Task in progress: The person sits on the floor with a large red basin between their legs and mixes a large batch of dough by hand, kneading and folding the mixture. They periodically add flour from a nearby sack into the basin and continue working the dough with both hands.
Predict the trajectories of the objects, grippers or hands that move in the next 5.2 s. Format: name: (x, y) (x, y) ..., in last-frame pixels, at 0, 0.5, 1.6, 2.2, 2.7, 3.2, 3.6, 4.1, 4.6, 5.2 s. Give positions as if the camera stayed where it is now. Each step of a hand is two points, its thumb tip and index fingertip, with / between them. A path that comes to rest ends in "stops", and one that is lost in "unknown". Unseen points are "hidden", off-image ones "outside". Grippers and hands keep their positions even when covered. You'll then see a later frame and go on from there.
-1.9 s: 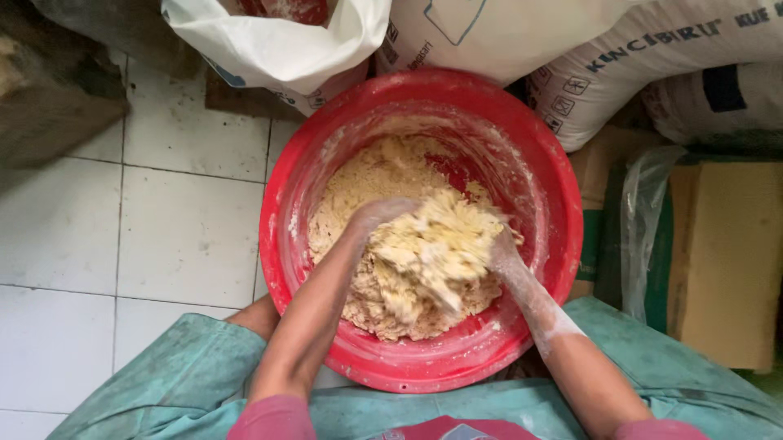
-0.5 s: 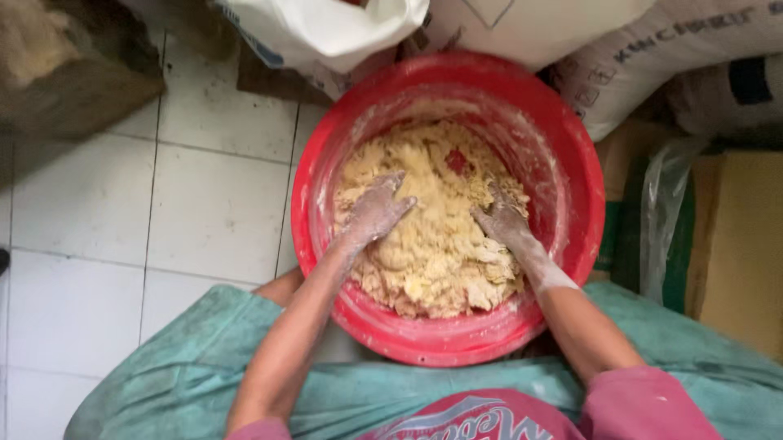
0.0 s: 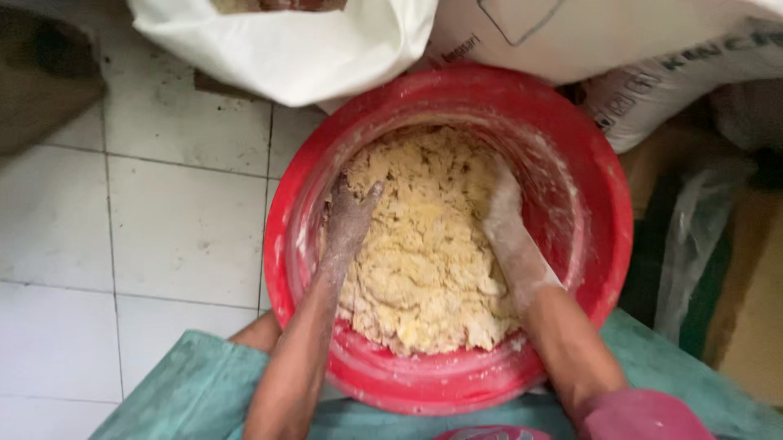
crumbly yellow dough: (426, 241) (428, 260) (425, 241) (426, 225) (428, 224) (426, 228) (425, 229) (426, 228) (433, 234) (428, 248)
left hand: (381, 187)/(345, 164) (381, 157)/(355, 148) (403, 230)/(410, 171) (418, 237)/(411, 226) (460, 233)/(438, 218) (483, 265)/(459, 220) (486, 260)/(437, 218) (465, 233)/(422, 206) (389, 166)/(349, 151) (383, 151)/(382, 146)
right hand: (492, 158)/(473, 151) (405, 160)/(419, 133) (426, 215)/(441, 189) (403, 202)/(422, 178) (397, 198)/(419, 173) (387, 201)/(412, 173) (394, 194)/(422, 164) (399, 208)/(429, 177) (506, 152)/(489, 153) (402, 231)/(410, 184)

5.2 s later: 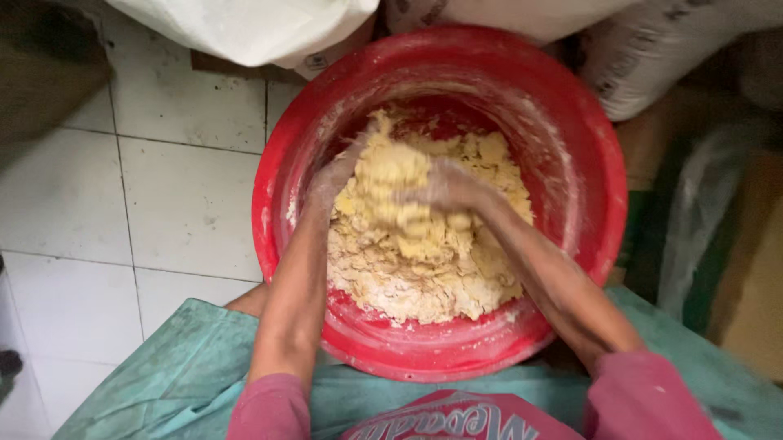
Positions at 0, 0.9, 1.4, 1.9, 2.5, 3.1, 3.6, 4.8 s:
large red plastic basin: (439, 203) (439, 203) (439, 203) (438, 209) (447, 218) (443, 209) stops
crumbly yellow dough: (423, 222) (424, 205) (428, 203) (428, 216) (453, 188) (449, 206) (436, 207) (439, 218)
left hand: (374, 125)/(376, 121) (382, 156)/(371, 145) (434, 269)/(410, 209) (377, 217)/(356, 197) (468, 290)/(455, 287) (432, 154)/(426, 96) (489, 157)/(462, 115) (390, 146)/(373, 128)
right hand: (394, 205)/(406, 159) (426, 132)/(433, 122) (479, 238)/(499, 218) (464, 115)/(486, 119) (347, 261)/(352, 225) (527, 206)/(553, 193) (495, 163)/(498, 161) (478, 178)/(475, 192)

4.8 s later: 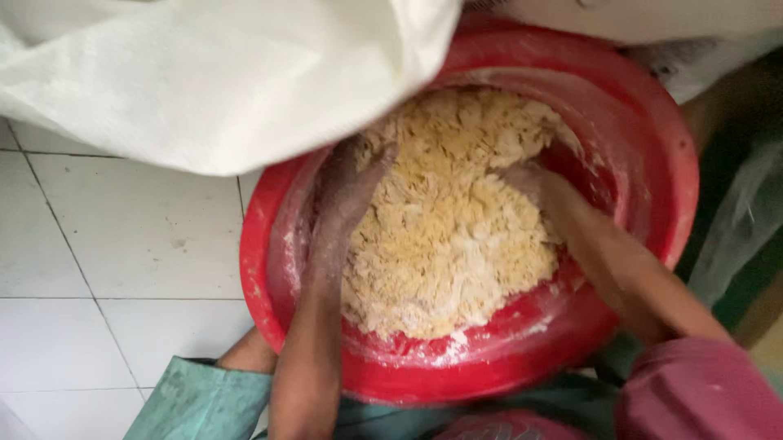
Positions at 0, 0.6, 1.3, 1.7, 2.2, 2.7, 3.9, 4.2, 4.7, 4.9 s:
crumbly yellow dough: (445, 214) (438, 213) (439, 213) (429, 221) (436, 208) (444, 220) (437, 224) (431, 226) (441, 227) (439, 225)
left hand: (392, 147)/(365, 117) (374, 157)/(387, 139) (383, 112)/(366, 91) (359, 111)/(354, 89) (432, 175)/(430, 156) (388, 128)/(374, 102) (462, 185)/(457, 165) (453, 195)/(451, 174) (425, 283)/(427, 206) (403, 321)/(459, 264)
right hand: (483, 158)/(477, 170) (470, 185)/(447, 193) (548, 116)/(519, 103) (461, 116)/(456, 107) (506, 201)/(512, 181) (498, 138)/(500, 131) (330, 190)/(339, 124) (373, 186)/(364, 121) (467, 249)/(509, 190) (442, 326)/(476, 251)

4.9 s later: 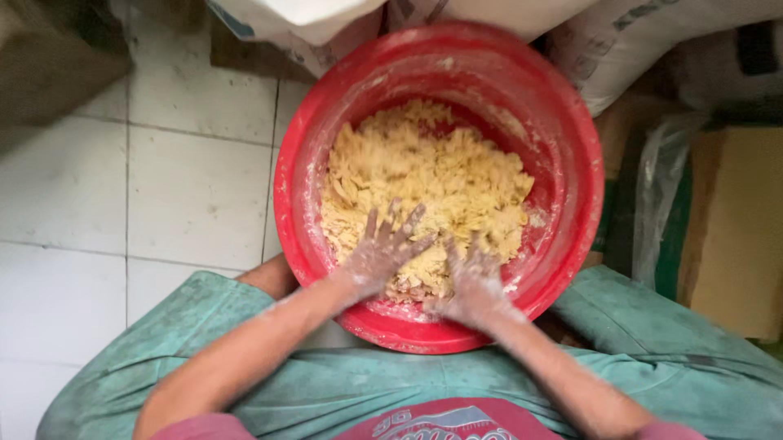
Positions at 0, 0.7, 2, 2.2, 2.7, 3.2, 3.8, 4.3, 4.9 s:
large red plastic basin: (439, 188) (439, 188) (439, 188) (439, 188) (446, 190) (443, 212) (440, 191) stops
crumbly yellow dough: (423, 200) (424, 196) (423, 193) (424, 191) (424, 208) (443, 200) (439, 194) (434, 195) (432, 212)
left hand: (391, 289)/(438, 226) (411, 184)/(384, 146) (393, 287)/(399, 239) (415, 257)/(405, 192) (379, 226)/(350, 207) (429, 291)/(430, 278) (411, 144)/(383, 110) (443, 120)/(422, 108) (380, 183)/(343, 162)
right hand: (425, 296)/(454, 231) (454, 182)/(462, 129) (425, 255)/(445, 242) (470, 253)/(472, 211) (439, 126)/(453, 123) (344, 246)/(354, 214) (490, 178)/(507, 166) (450, 125)/(459, 114) (447, 241)/(477, 217)

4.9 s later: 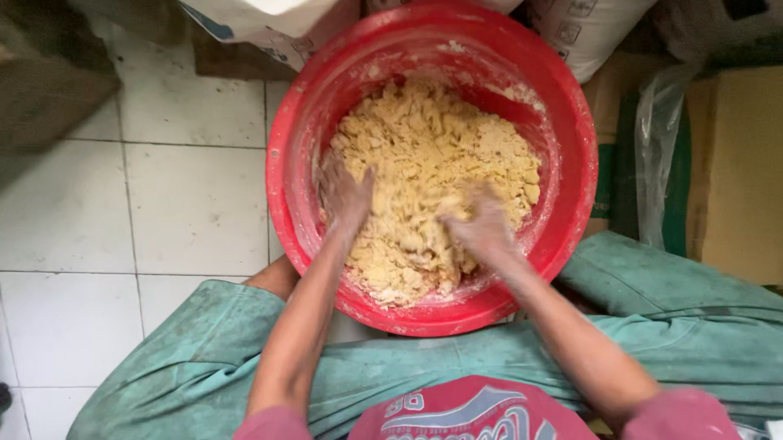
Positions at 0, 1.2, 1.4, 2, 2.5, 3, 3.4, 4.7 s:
crumbly yellow dough: (428, 188) (418, 188) (422, 185) (422, 205) (417, 195) (426, 186) stops
left hand: (374, 165)/(335, 150) (387, 124)/(381, 124) (429, 137)/(422, 137) (433, 184)/(428, 185) (422, 167)/(401, 163) (376, 127)/(340, 113) (384, 125)/(362, 118) (363, 110)/(352, 105)
right hand: (446, 214)/(474, 188) (418, 169)/(417, 177) (476, 144)/(471, 151) (342, 132)/(357, 132) (452, 136)/(471, 119) (482, 133)/(484, 138) (417, 141)/(415, 149) (430, 88)/(420, 96)

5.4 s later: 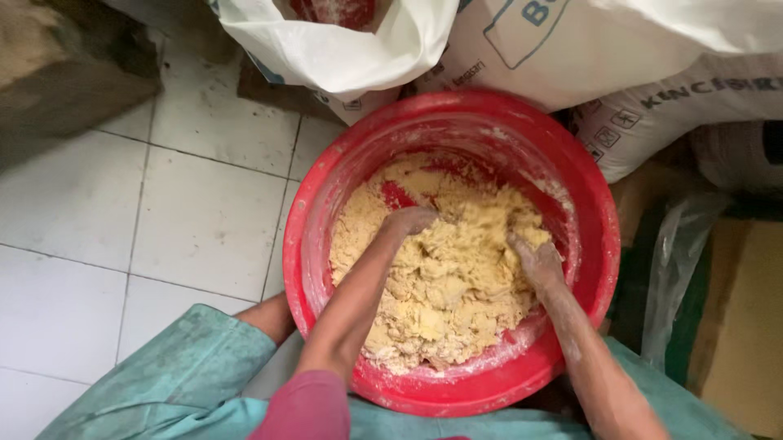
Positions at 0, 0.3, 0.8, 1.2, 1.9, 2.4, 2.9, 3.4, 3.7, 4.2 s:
crumbly yellow dough: (438, 264) (430, 268) (425, 271) (432, 263) (430, 284) (430, 266) (432, 264) (429, 252) (434, 245) (432, 256)
left hand: (451, 211)/(448, 200) (461, 247)/(459, 233) (453, 251)/(458, 248) (448, 230)/(459, 236) (454, 238)/(461, 239) (439, 224)/(429, 203) (410, 303)/(435, 219) (444, 203)/(423, 197) (427, 310)/(430, 259) (453, 229)/(435, 167)
right hand: (494, 235)/(505, 223) (436, 218)/(456, 192) (400, 201)/(410, 203) (486, 218)/(498, 210) (378, 198)/(371, 182) (493, 248)/(503, 233) (413, 313)/(455, 260) (446, 212)/(472, 187) (468, 312)/(495, 270) (434, 232)/(454, 177)

